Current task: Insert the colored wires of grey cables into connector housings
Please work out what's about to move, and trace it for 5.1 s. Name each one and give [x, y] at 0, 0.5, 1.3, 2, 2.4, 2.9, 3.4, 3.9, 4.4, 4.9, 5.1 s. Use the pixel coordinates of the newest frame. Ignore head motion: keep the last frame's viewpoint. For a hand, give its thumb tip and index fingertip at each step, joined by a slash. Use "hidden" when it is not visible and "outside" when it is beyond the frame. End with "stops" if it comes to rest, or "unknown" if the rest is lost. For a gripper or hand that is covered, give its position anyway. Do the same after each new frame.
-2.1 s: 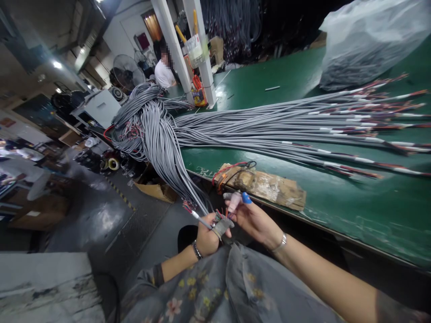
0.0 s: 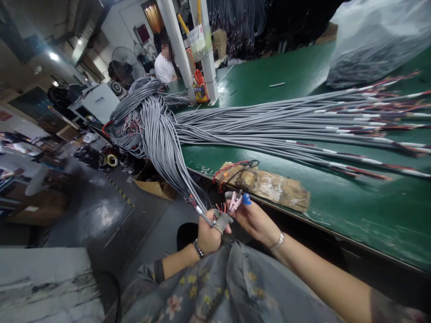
grey cables with colored wire ends: [212, 223] [209, 227] [211, 225] [209, 229] [212, 229] [211, 225] [213, 226] [211, 227] [225, 239] [226, 245] [214, 237]
left hand: [227, 212]/[228, 225] [225, 217]/[227, 226] [226, 213]/[229, 222] [223, 217]/[224, 230] [228, 219]/[226, 234] [225, 213]/[227, 223] [227, 214]/[227, 226] [225, 216]/[230, 225] [236, 234]/[242, 218] [241, 245]/[243, 222] [211, 229]/[217, 222]
right hand: [243, 194]/[228, 198] [247, 193]/[236, 200] [243, 197]/[235, 207] [247, 198]/[234, 204] [226, 216]/[230, 220] [245, 194]/[230, 199] [241, 195]/[229, 197] [246, 205]/[237, 207] [247, 237]/[243, 234] [243, 245]/[237, 243] [254, 228]/[252, 228]

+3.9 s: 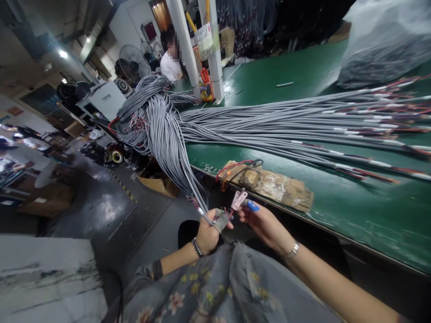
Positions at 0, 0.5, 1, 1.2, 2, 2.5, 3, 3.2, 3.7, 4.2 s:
grey cables with colored wire ends: [213, 223] [227, 235] [227, 241] [216, 233] [226, 230] [228, 232] [227, 233] [216, 237] [219, 232] [226, 233]
left hand: [228, 213]/[231, 222] [238, 231]/[244, 215] [242, 241]/[244, 219] [213, 225]/[219, 218] [234, 222]/[233, 229] [245, 241]/[245, 237] [242, 249]/[240, 223] [219, 225]/[220, 211] [230, 223]/[233, 212] [247, 239]/[236, 239]
right hand: [248, 203]/[239, 205] [248, 233]/[245, 231] [244, 241]/[238, 239] [256, 226]/[253, 226] [235, 220]/[235, 223] [231, 222]/[232, 224] [240, 240]/[233, 245] [246, 237]/[249, 251] [228, 224]/[230, 230] [226, 223]/[235, 226]

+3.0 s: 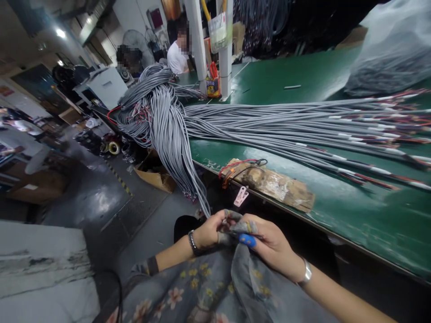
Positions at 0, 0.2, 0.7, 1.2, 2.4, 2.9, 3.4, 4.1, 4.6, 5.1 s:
grey cables with colored wire ends: [227, 228] [216, 231] [219, 227] [225, 228] [217, 222] [220, 221] [221, 223] [219, 223] [220, 224] [217, 222]
left hand: [241, 244]/[239, 220] [220, 220]/[221, 206] [231, 218]/[233, 208] [246, 235]/[235, 234] [232, 212]/[226, 223] [241, 216]/[232, 230] [242, 217]/[232, 232] [240, 217]/[230, 229] [242, 221]/[230, 228] [232, 214]/[225, 226]
right hand: [242, 235]/[233, 240] [248, 233]/[249, 246] [230, 220]/[230, 225] [227, 219]/[235, 222] [237, 213]/[239, 220] [237, 214]/[229, 214] [234, 212]/[236, 217] [230, 213]/[233, 216] [231, 209]/[233, 214] [231, 213]/[234, 217]

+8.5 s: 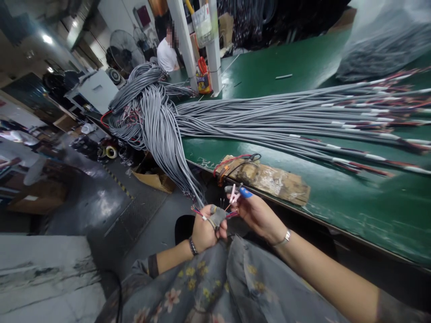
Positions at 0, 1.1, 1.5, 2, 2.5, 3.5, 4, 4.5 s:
left hand: [227, 209]/[221, 217] [223, 207]/[220, 217] [231, 215]/[224, 222] [223, 206]/[219, 216] [237, 218]/[227, 224] [233, 209]/[226, 219] [237, 210]/[229, 221] [235, 215]/[228, 223]
right hand: [242, 188]/[230, 193] [233, 210]/[230, 212] [226, 213]/[230, 214] [232, 210]/[230, 213] [226, 214]/[230, 214] [243, 186]/[229, 196] [239, 186]/[234, 199] [233, 214]/[236, 218]

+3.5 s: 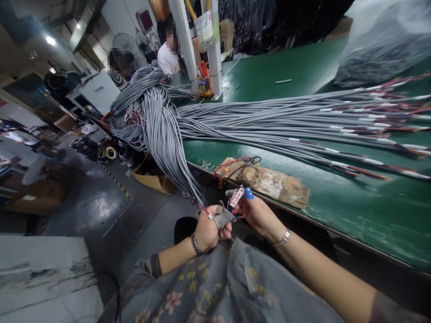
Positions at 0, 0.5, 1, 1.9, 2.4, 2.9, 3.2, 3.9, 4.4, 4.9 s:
left hand: [234, 211]/[226, 221] [237, 212]/[229, 223] [235, 217]/[228, 226] [229, 215]/[225, 225] [228, 213]/[222, 222] [233, 209]/[226, 219] [235, 210]/[226, 220] [229, 207]/[222, 215] [230, 210]/[223, 219] [227, 205]/[221, 213]
right hand: [244, 189]/[229, 198] [240, 188]/[234, 201] [233, 217]/[237, 220] [224, 211]/[228, 214] [246, 195]/[234, 202] [241, 191]/[235, 197] [242, 193]/[233, 194] [240, 190]/[235, 199] [245, 186]/[233, 196] [243, 190]/[232, 194]

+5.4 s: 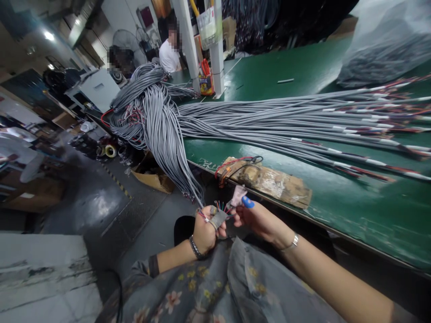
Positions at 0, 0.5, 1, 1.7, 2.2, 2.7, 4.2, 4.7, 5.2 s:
left hand: [226, 211]/[221, 218] [235, 218]/[225, 224] [236, 220]/[228, 226] [229, 214]/[224, 222] [225, 209]/[220, 217] [221, 206]/[219, 214] [234, 211]/[228, 219] stops
right hand: [241, 199]/[231, 207] [230, 214]/[230, 216] [225, 214]/[228, 217] [222, 213]/[227, 215] [223, 211]/[228, 213] [225, 211]/[229, 214] [247, 186]/[233, 196] [243, 189]/[236, 199] [245, 187]/[230, 192]

